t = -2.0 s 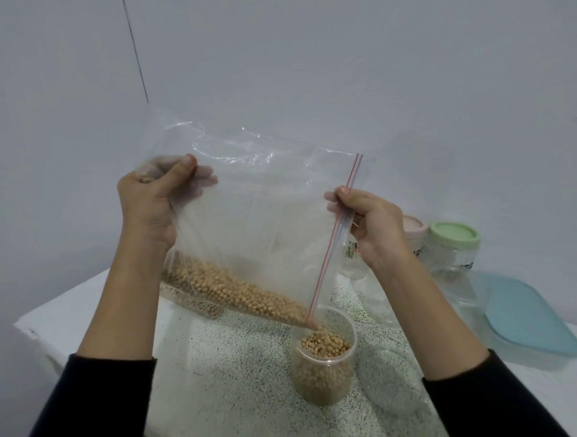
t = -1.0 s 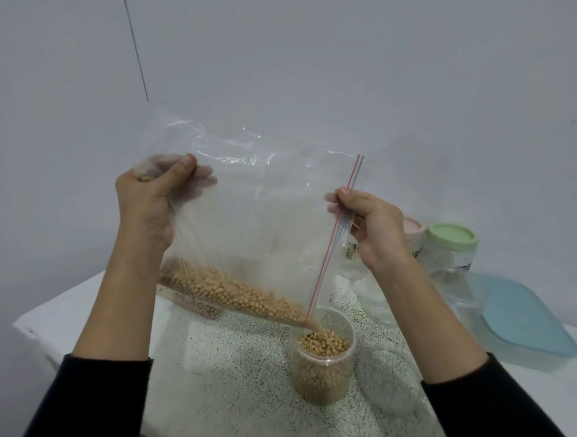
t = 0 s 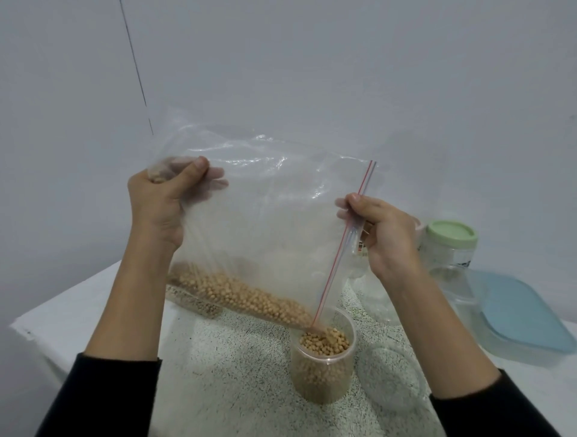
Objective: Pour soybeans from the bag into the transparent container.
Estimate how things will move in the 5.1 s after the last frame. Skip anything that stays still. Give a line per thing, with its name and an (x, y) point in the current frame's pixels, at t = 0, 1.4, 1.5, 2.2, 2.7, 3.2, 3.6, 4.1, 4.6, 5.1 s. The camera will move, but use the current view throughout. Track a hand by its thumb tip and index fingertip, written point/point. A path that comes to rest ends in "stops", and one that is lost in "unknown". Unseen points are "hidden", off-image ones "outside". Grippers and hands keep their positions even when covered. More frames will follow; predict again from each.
clear zip bag for soybeans: (260, 227) (261, 228) (264, 227) (264, 229) (265, 229) (266, 225) (268, 226) (274, 230) stops
left hand: (206, 161)/(208, 163) (208, 155)/(212, 161) (211, 155)/(214, 160) (211, 156)/(214, 160) (214, 155)/(219, 161) (221, 146)/(228, 153) (221, 148)/(228, 155) (224, 155)/(232, 164) (232, 156)/(234, 161) (228, 155)/(238, 166)
right hand: (346, 197)/(346, 196) (348, 201)/(348, 199) (352, 198)/(352, 196) (350, 202)/(351, 200) (352, 201)/(352, 200) (353, 201)/(353, 199) (354, 204)/(354, 203) (358, 208)/(360, 206) (358, 214)/(375, 208) (355, 200)/(354, 199)

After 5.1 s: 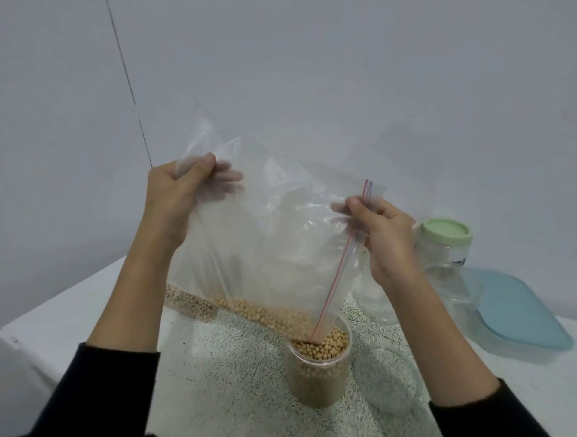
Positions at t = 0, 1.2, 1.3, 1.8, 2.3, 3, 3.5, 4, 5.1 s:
clear zip bag for soybeans: (269, 236) (263, 251) (265, 253) (274, 252) (278, 238) (283, 231) (289, 236) (289, 234) (303, 235)
left hand: (216, 156)/(227, 167) (198, 188)/(207, 190) (191, 215)/(203, 216) (226, 277)/(241, 275) (224, 252)/(233, 257) (210, 253)/(227, 253) (228, 272)/(253, 262) (241, 262)/(253, 266) (272, 290)/(291, 271)
right hand: (349, 201)/(348, 199) (271, 202)/(279, 209) (275, 201)/(279, 203) (290, 197)/(298, 202) (331, 203)/(319, 199) (353, 208)/(344, 202) (359, 214)/(352, 208) (362, 219)/(365, 217) (377, 229)/(378, 227)

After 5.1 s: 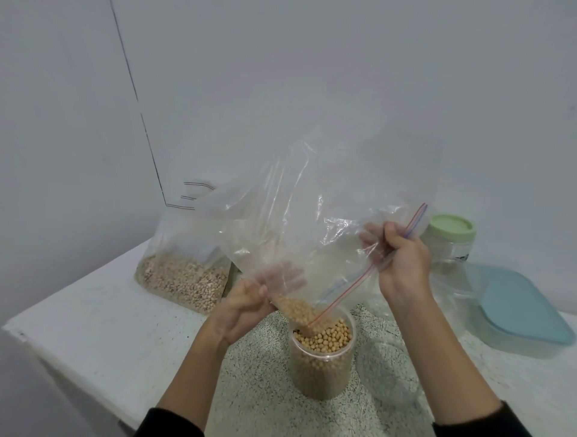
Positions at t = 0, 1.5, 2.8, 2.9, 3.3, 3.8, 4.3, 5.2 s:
clear zip bag for soybeans: (307, 230) (332, 224) (316, 200) (308, 188) (319, 201) (513, 245) outside outside
left hand: (276, 284)/(295, 266) (310, 296)/(310, 287) (220, 162)/(243, 161) (206, 167)/(230, 159) (221, 192)/(229, 178) (365, 223)/(365, 218) outside (500, 400)/(464, 356)
right hand: (381, 224)/(382, 222) (399, 223)/(404, 220) (403, 200)/(404, 195) (400, 197)/(396, 192) (431, 215)/(430, 212) outside outside outside

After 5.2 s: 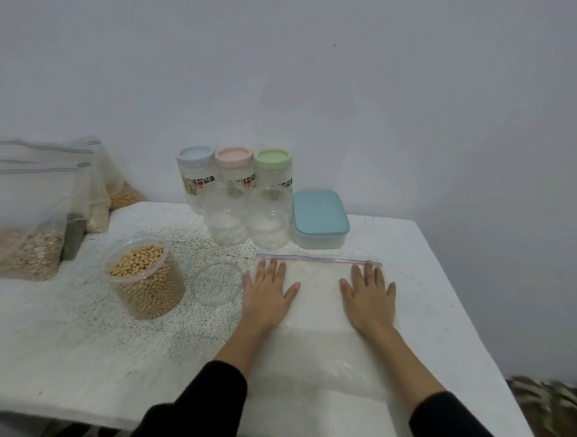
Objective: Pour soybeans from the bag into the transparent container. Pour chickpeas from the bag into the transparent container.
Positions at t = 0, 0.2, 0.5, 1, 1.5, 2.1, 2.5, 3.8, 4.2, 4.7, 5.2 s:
clear zip bag for soybeans: (320, 324) (322, 324) (313, 298) stops
transparent jar with soybeans: (144, 279) (144, 279) (144, 279) (144, 279) (145, 280) (139, 279) (138, 279) (135, 281) (129, 280) (217, 258) (235, 250)
clear round lid: (217, 283) (217, 283) (217, 283) (214, 282) (199, 205) (129, 256) (124, 255) (122, 257) (123, 258) (213, 235) (238, 235)
left hand: (295, 281)/(280, 259) (297, 281)/(283, 257) (286, 267)/(280, 248) (160, 253)/(143, 208) (137, 291)/(124, 239) (128, 296)/(132, 242) (116, 297)/(136, 244) (123, 294)/(137, 243) (129, 296)/(138, 241) (216, 272)/(220, 223) (196, 242)/(192, 218)
right hand: (345, 278)/(358, 263) (349, 279)/(360, 261) (349, 277)/(358, 258) (190, 311)/(206, 253) (148, 202)/(201, 189) (130, 278)/(126, 243) (137, 272)/(109, 251) (87, 282)/(128, 222) (111, 286)/(126, 222) (191, 256)/(220, 208) (204, 210)/(219, 184)

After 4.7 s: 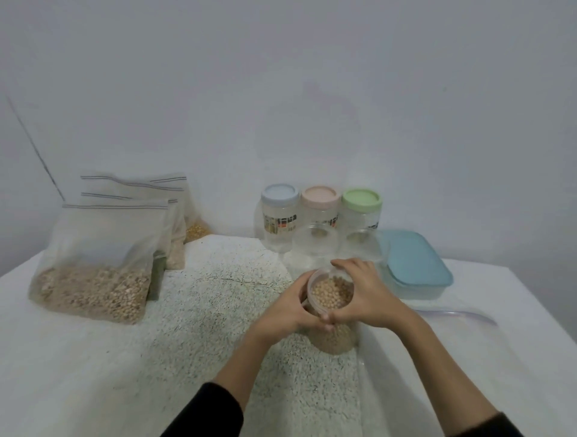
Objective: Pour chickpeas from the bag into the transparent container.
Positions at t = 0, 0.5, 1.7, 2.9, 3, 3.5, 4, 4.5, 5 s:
transparent jar with soybeans: (332, 315) (348, 302) stops
clear round lid: (331, 290) (354, 290) (354, 290) (354, 290) (354, 290) (354, 290) (354, 290) hidden hidden
empty transparent jar: (314, 251) (315, 259) (220, 300) (216, 298) (215, 302) (206, 304) (201, 305) stops
clear round lid: (316, 238) (318, 239) (217, 277) (212, 271) (226, 243) (285, 304) (276, 311) stops
left hand: (333, 332)/(329, 274) (301, 293)/(290, 264) (218, 314)/(205, 270) (217, 319)/(205, 269) (216, 319)/(204, 268) (207, 321)/(195, 269) (181, 329)/(163, 254) (99, 214)/(109, 206) (66, 206)/(70, 211)
right hand: (323, 320)/(328, 257) (309, 259)/(318, 229) (178, 302)/(230, 255) (178, 300)/(216, 238) (190, 271)/(234, 218) (269, 328)/(251, 272) (252, 294)/(241, 262) (150, 207)/(166, 194) (122, 206)/(123, 205)

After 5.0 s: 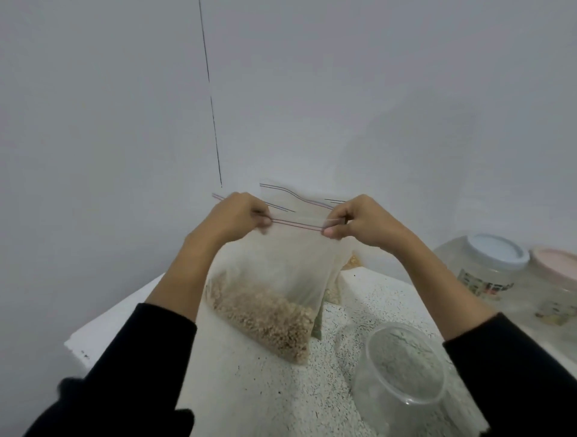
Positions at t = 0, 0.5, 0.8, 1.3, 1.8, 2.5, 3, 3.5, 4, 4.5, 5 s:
zip bag of chickpeas: (272, 284) (286, 318) (288, 327) (290, 337) (292, 337) (299, 334) (298, 332) (295, 336) (294, 338) (296, 335) (289, 335)
left hand: (266, 220)/(268, 227) (297, 244)/(297, 247) (303, 246)/(300, 256) (300, 253)/(298, 268) (307, 249)/(301, 265) (315, 240)/(307, 258) (312, 234)/(306, 253) (316, 278)/(323, 250) (285, 270)/(300, 272) (263, 276)/(238, 273) (251, 246)/(238, 250)
right hand: (326, 235)/(325, 233) (343, 220)/(341, 204) (314, 251)/(317, 238) (315, 246)/(315, 253) (308, 257)/(311, 252) (322, 260)/(325, 260) (315, 263)/(318, 261) (323, 260)/(321, 247) (344, 273)/(349, 260) (378, 259)/(389, 255) (310, 266)/(313, 258)

